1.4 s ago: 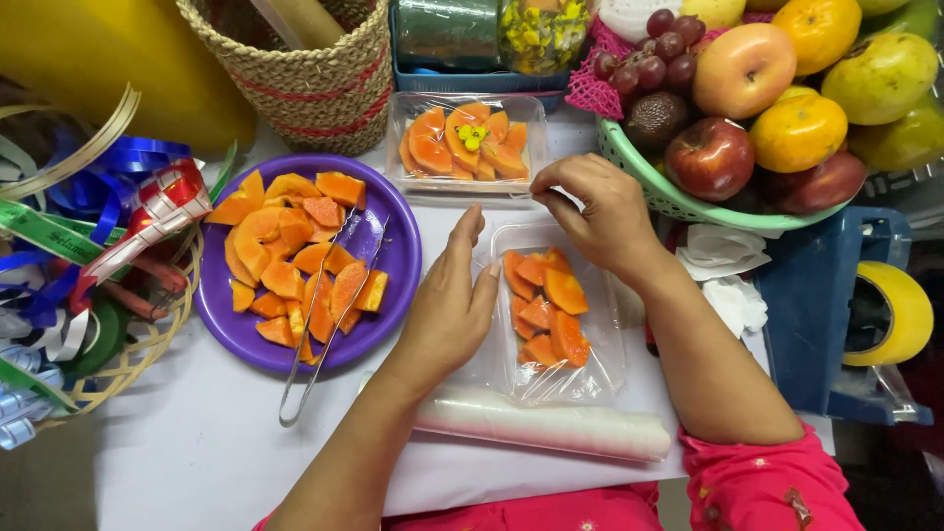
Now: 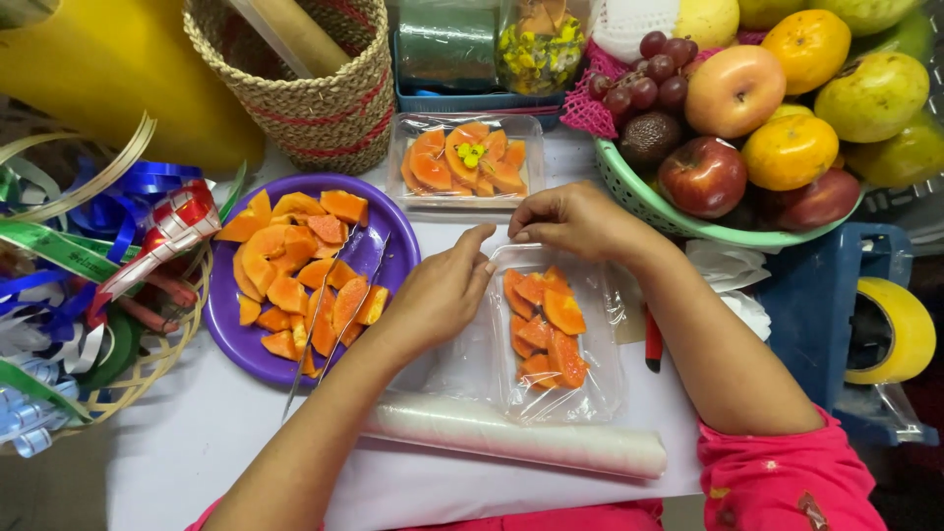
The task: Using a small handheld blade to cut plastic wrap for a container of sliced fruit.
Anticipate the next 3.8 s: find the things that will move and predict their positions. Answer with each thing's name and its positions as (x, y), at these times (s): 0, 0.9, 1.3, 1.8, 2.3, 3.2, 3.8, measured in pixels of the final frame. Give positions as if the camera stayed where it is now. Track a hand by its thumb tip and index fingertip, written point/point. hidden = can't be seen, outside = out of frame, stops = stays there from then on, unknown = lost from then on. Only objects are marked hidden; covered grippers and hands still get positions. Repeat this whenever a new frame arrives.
left hand: (488, 265)/(490, 229) (502, 255)/(504, 225) (498, 257)/(497, 257) (494, 256)/(492, 266) (486, 257)/(481, 269) (557, 383)/(551, 323) (630, 460)/(640, 400)
right hand: (514, 237)/(510, 231) (517, 241)/(508, 237) (519, 253)/(511, 250) (529, 235)/(515, 250) (543, 257)/(526, 256) (628, 302)/(618, 285) (616, 302)/(621, 284)

